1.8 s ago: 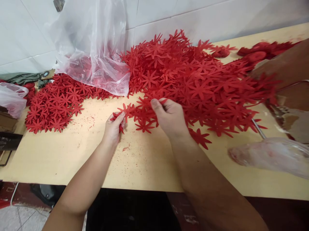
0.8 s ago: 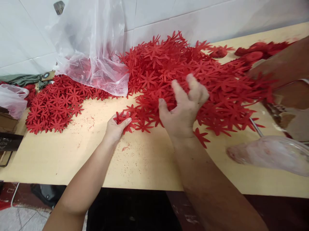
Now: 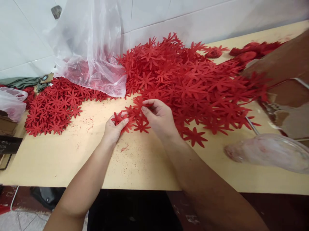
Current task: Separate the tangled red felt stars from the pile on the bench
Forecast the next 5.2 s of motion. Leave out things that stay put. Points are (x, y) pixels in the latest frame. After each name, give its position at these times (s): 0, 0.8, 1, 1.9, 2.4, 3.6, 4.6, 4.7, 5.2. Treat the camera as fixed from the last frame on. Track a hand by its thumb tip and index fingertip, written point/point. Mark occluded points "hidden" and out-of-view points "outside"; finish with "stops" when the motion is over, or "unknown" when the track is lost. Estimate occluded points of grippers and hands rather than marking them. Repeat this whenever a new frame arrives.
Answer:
red felt star: (141, 126) (141, 126) (141, 126) (141, 126) (141, 126) (145, 114) hidden hidden hidden
left hand: (131, 118)/(125, 113) (133, 119)/(128, 116) (133, 118)/(127, 117) (130, 117)/(126, 115) (125, 114)/(121, 118) (116, 108)/(120, 113) (133, 120)/(128, 113) (132, 119)/(128, 113) (118, 110)/(127, 113)
right hand: (140, 109)/(141, 105) (131, 113)/(133, 115) (130, 114)/(132, 115) (130, 119)/(138, 119) (133, 112)/(139, 119) (138, 111)/(136, 107) (142, 106)/(141, 106) (151, 101)/(151, 95) (139, 111)/(136, 111)

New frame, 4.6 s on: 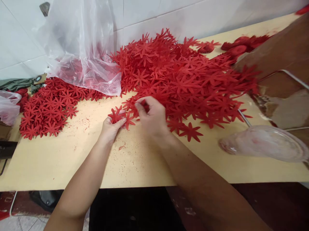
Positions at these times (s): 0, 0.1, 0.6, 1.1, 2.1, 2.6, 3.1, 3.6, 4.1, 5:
left hand: (129, 118)/(124, 112) (128, 118)/(124, 112) (114, 109)/(123, 111) (125, 113)/(123, 116) (132, 117)/(126, 118) (130, 115)/(125, 119) (130, 117)/(126, 118) (131, 117)/(126, 116) (128, 114)/(122, 115) (126, 113)/(121, 117)
right hand: (137, 103)/(137, 104) (146, 98)/(146, 92) (135, 109)/(132, 109) (119, 121)/(120, 111) (123, 114)/(126, 115) (150, 95)/(148, 92) (148, 97)/(148, 95) (131, 114)/(127, 112) (153, 95)/(153, 84) (149, 98)/(152, 84)

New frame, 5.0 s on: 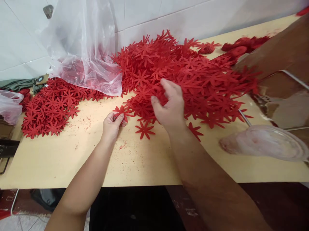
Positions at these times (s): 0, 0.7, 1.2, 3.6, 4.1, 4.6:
small bunch of red felt stars: (122, 114) (124, 115) (117, 118) (113, 121) stops
left hand: (127, 112)/(121, 117) (130, 115)/(124, 116) (125, 120)/(124, 117) (114, 113)/(130, 101) unknown
right hand: (149, 97)/(152, 84) (138, 103)/(137, 99) (136, 109)/(132, 106) unknown

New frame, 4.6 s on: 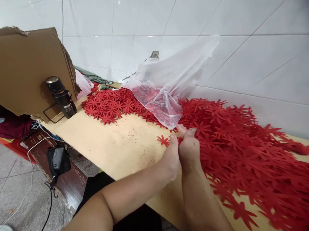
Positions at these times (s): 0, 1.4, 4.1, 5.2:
small bunch of red felt stars: (163, 141) hidden (176, 135) (186, 136)
left hand: (172, 136)/(185, 134) (172, 125)/(188, 121) (170, 137)/(172, 131) (184, 140)/(178, 138)
right hand: (191, 127)/(173, 126) (190, 134)/(175, 116) unknown

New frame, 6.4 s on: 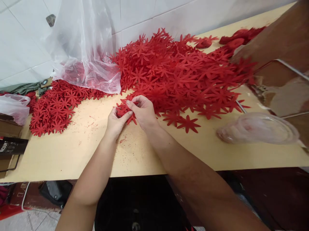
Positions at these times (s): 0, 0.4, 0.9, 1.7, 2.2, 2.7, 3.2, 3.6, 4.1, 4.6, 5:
small bunch of red felt stars: (125, 110) (123, 112) (118, 114) (118, 109) (115, 108) (118, 110) (118, 112) (120, 111) (120, 109) (115, 115) (115, 113)
red felt star: hidden hidden (123, 117) (136, 135) stops
left hand: (133, 111)/(125, 108) (130, 111)/(124, 108) (123, 109)/(119, 105) (120, 105)/(117, 109) (116, 102)/(113, 108) (125, 105)/(117, 112) (120, 103)/(119, 112) (123, 104)/(121, 112) (124, 105)/(121, 109) (117, 102)/(117, 110) (111, 105)/(117, 105)
right hand: (123, 101)/(133, 103) (122, 108)/(126, 106) (132, 94)/(139, 98) (121, 107)/(125, 107) (128, 98)/(135, 104) (126, 102)/(127, 107) (132, 96)/(136, 97) (121, 109)/(124, 110) (124, 106)/(129, 108) (129, 99)/(131, 100) (134, 101)/(135, 97)

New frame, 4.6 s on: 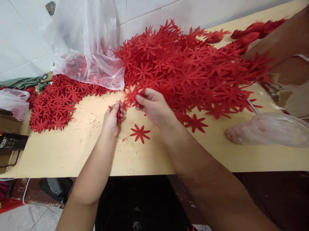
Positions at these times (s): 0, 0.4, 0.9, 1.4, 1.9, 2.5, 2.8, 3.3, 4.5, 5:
small bunch of red felt stars: (118, 112) (118, 110) (119, 108) (126, 111) (127, 107) (130, 107) (130, 107) (127, 109) stops
red felt star: (140, 133) (140, 133) (132, 120) hidden hidden hidden hidden hidden hidden hidden
left hand: (120, 99)/(120, 107) (114, 102)/(120, 102) (114, 102)/(118, 102) (124, 102)/(120, 105) (127, 103)/(124, 102) (130, 104)/(128, 105) (135, 108)/(129, 107) (129, 105)/(127, 103) (126, 101)/(122, 104) (130, 103)/(125, 108)
right hand: (134, 95)/(136, 96) (139, 98)/(140, 93) (134, 118)/(137, 118) (146, 88)/(156, 72) (127, 105)/(135, 103) (129, 97)/(137, 108) (129, 99)/(132, 102) (144, 86)/(147, 98) (125, 104)/(130, 104) (133, 94)/(139, 106)

